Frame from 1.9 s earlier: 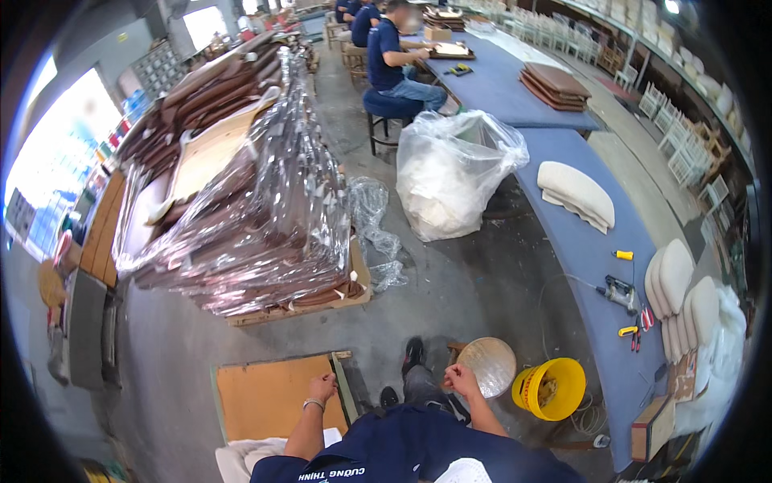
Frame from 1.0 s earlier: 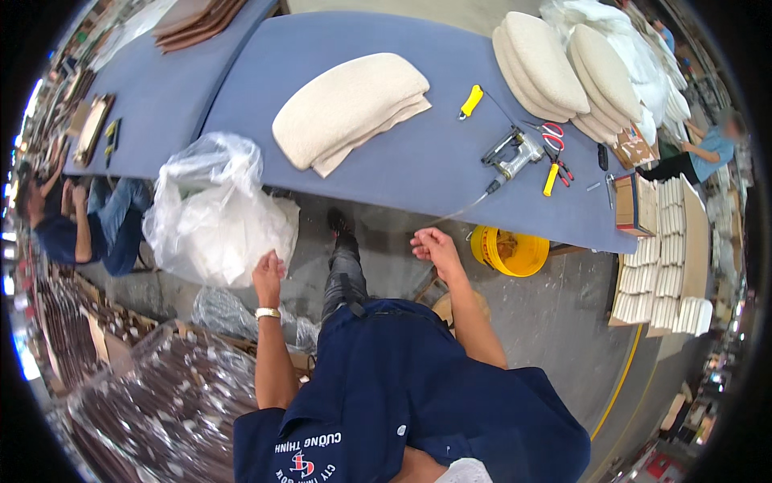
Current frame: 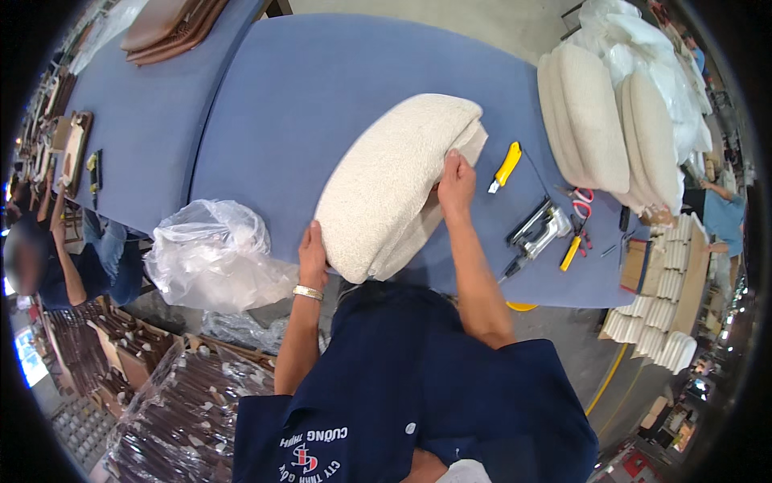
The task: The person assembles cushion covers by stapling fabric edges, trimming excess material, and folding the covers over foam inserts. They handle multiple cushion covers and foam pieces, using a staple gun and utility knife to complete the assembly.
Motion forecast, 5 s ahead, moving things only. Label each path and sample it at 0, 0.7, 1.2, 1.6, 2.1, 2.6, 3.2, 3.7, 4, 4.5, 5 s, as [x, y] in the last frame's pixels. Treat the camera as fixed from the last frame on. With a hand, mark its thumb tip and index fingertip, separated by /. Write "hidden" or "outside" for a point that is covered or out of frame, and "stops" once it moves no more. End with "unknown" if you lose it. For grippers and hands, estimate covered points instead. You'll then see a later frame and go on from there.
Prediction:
cream upholstered cushion: [396, 185] [425, 231] [452, 220] [467, 215] [451, 222] [448, 212] [447, 209] [446, 210] [433, 206] [433, 228] [441, 226]
silver pneumatic staple gun: [542, 231] [542, 231] [542, 231] [536, 234] [531, 257] [492, 236] [488, 244] [484, 249] [490, 253] [491, 247] [484, 250]
left hand: [315, 223]/[322, 225] [441, 168]/[442, 163] [434, 211]/[428, 175] [437, 212]/[433, 171] [447, 221]/[438, 181] [442, 227]/[439, 182] [443, 232]/[441, 185] [438, 233]/[441, 183] [440, 232]/[445, 185] [450, 221]/[451, 185] [436, 244]/[431, 192]
right hand: [451, 153]/[442, 174] [455, 202]/[437, 212] [441, 203]/[423, 212] [536, 239]/[551, 249] [510, 269]/[519, 249] [480, 254]/[483, 238] [475, 260]/[477, 245] [471, 267]/[475, 249] [472, 267]/[476, 249] [477, 262]/[481, 229] [466, 264]/[473, 229]

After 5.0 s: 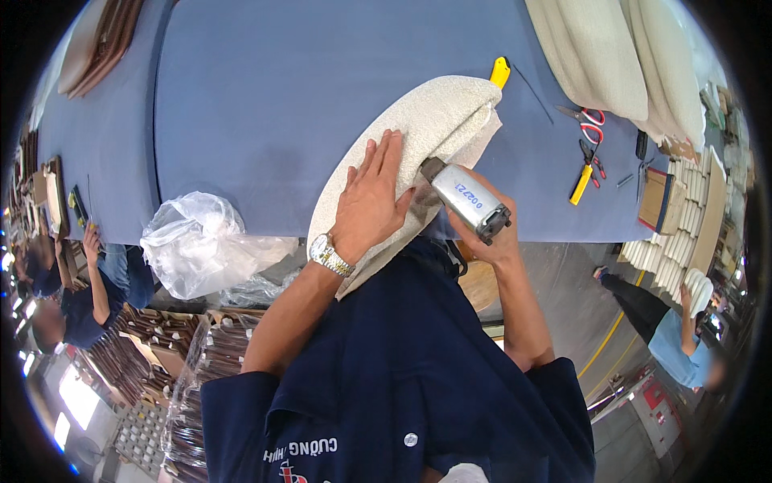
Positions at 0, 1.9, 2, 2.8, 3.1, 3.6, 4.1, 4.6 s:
silver pneumatic staple gun: [467, 199] [443, 225] [442, 226] [435, 225] [436, 230] [429, 236] [424, 241] [422, 246]
left hand: [411, 193]/[395, 132] [366, 163]/[362, 139] [369, 169]/[365, 142] [384, 222]/[379, 158] [383, 220]/[378, 156] [383, 222]/[379, 156] [389, 224]/[385, 155] [381, 226]/[366, 170]
right hand: [449, 215]/[454, 172] [435, 231]/[434, 189] [436, 232]/[435, 190] [428, 242]/[427, 197] [428, 244]/[428, 200] [423, 250]/[424, 207] stops

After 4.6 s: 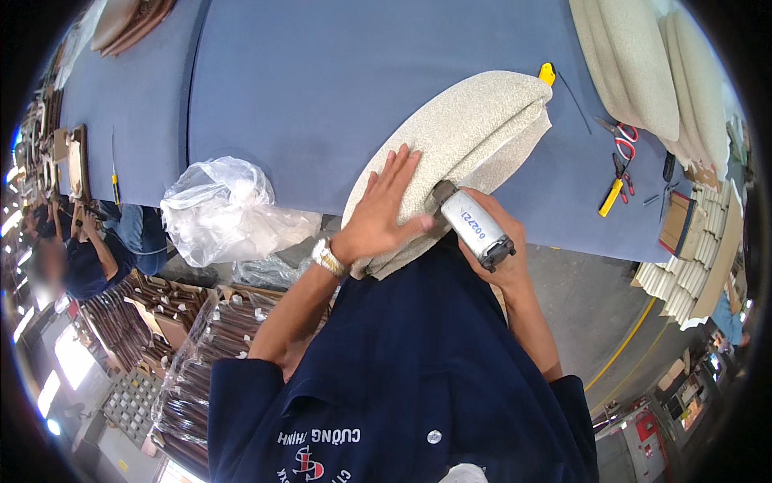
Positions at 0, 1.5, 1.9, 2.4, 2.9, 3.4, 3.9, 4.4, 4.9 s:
cream upholstered cushion: [446, 159] [443, 141] [452, 160] [435, 164] [440, 162] [436, 164] stops
silver pneumatic staple gun: [473, 223] [413, 232] [435, 238] [450, 233] [438, 243] [439, 249] [429, 258] [422, 246] [413, 254]
left hand: [420, 208]/[411, 151] [397, 192]/[387, 148] [400, 212]/[398, 148] [409, 219]/[396, 159] [395, 223]/[390, 161] [404, 227]/[394, 162] [396, 232]/[394, 164] [393, 249]/[372, 173] [374, 230]/[365, 169]
right hand: [460, 233]/[464, 191] [413, 262]/[420, 201] [422, 258]/[436, 204] [434, 244]/[442, 199] [427, 254]/[432, 207] [425, 260]/[428, 216] [418, 269]/[420, 220] [413, 252]/[412, 211] [403, 262]/[405, 219]

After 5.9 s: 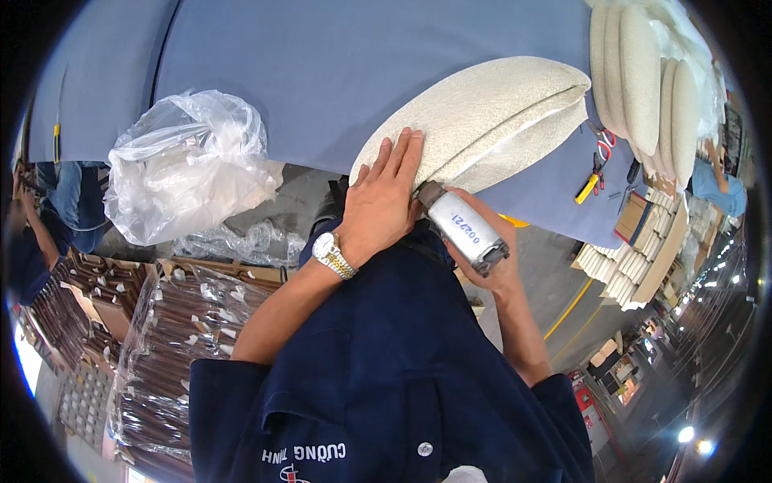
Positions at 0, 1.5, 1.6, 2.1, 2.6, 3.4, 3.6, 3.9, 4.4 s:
cream upholstered cushion: [473, 129] [473, 129] [472, 130] [472, 115] [484, 104] [434, 73] [450, 69] [486, 52] [488, 45]
silver pneumatic staple gun: [463, 227] [446, 251] [444, 248] [447, 264] [566, 178] [564, 159] stops
yellow utility knife: [562, 78] [562, 78] [562, 78] [562, 78] [562, 78] [557, 76] [590, 57] [608, 22] outside
left hand: [408, 199]/[415, 131] [390, 201]/[385, 135] [387, 201]/[384, 135] [380, 187]/[374, 124] [445, 119]/[445, 58] [419, 76]/[452, 89] [426, 77]/[476, 66] [475, 19]/outside outside
right hand: [448, 236]/[453, 189] [429, 238]/[432, 190] [426, 240]/[429, 191] [419, 238]/[424, 186] [531, 164]/[549, 148] [540, 71]/[541, 76] [562, 50]/[559, 52] [561, 9]/[565, 5] outside

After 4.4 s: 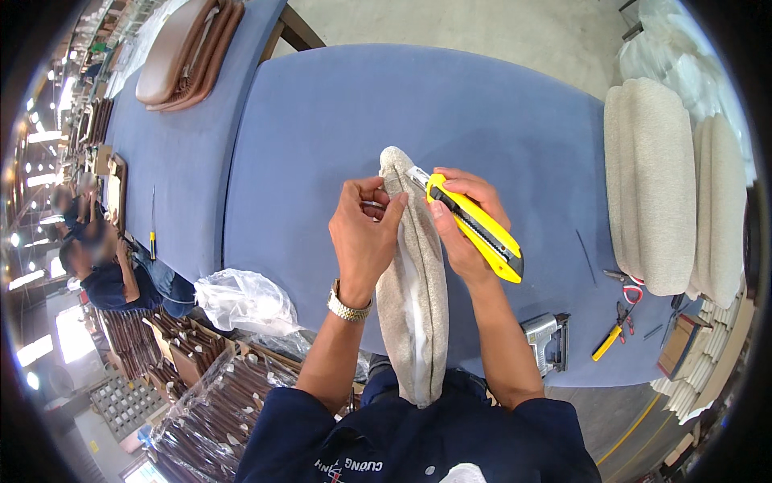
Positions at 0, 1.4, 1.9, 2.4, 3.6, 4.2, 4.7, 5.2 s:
cream upholstered cushion: [413, 280] [426, 275] [428, 278] [424, 285] [428, 298] [443, 314] [425, 298] [428, 302]
yellow utility knife: [470, 226] [462, 247] [472, 290] [478, 343] [483, 343] [480, 391] [480, 395] [485, 389]
cream fabric strip: hidden [410, 197] [407, 202] [402, 208] [429, 242] [453, 261] [444, 298] [446, 306]
left hand: [405, 194]/[379, 185] [406, 186]/[404, 192] [391, 190]/[389, 197] [372, 189]/[374, 194] [427, 252]/[426, 254] [432, 274]/[437, 278] [449, 320]/[430, 306] [440, 318]/[430, 321]
right hand: [435, 205]/[446, 184] [436, 219]/[441, 209] [446, 259]/[453, 249] [453, 315]/[460, 309] [455, 312]/[465, 305] [456, 363]/[466, 360] [457, 365]/[466, 362] [457, 358]/[471, 353]

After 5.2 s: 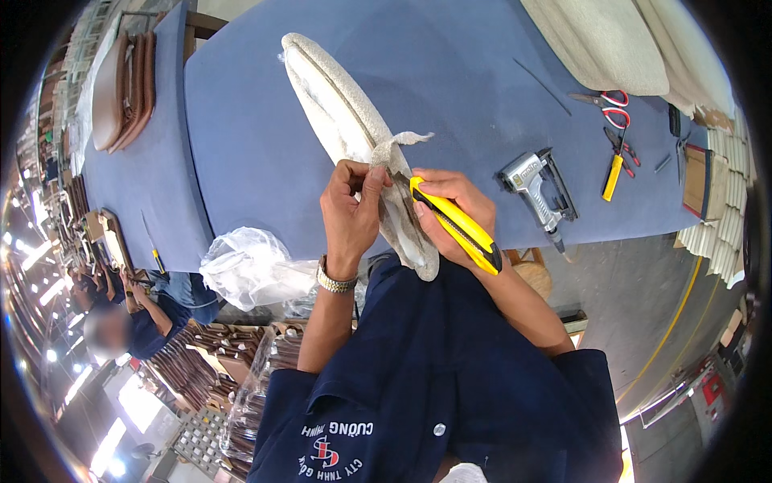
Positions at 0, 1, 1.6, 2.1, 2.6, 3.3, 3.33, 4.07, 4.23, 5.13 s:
cream upholstered cushion: [362, 157] [368, 156] [378, 160] [380, 167] [374, 159] [374, 166] [372, 165] [406, 137] [406, 140] [331, 154]
yellow utility knife: [455, 223] [469, 261] [478, 294] [480, 301] [478, 298] [482, 302] [481, 300] [576, 127] stops
cream fabric strip: [382, 155] [379, 148] [378, 150] [394, 156] [430, 215] [409, 197] [406, 196] [486, 189] [474, 193] [602, 270]
left hand: [379, 167]/[375, 178] [370, 159]/[375, 169] [367, 158]/[374, 167] [392, 158]/[394, 166] [430, 249]/[414, 231] [397, 218]/[394, 218] [389, 212]/[387, 211] [474, 206]/[475, 197] [467, 207]/[469, 197] [381, 219]/[354, 199]
right hand: [417, 205]/[424, 190] [436, 240]/[442, 231] [447, 273]/[453, 264] [452, 279]/[457, 270] [449, 278]/[453, 265] [449, 283]/[455, 273] [449, 283]/[455, 273] [529, 149]/[533, 125] [465, 159]/[456, 150] [601, 287]/[606, 281]

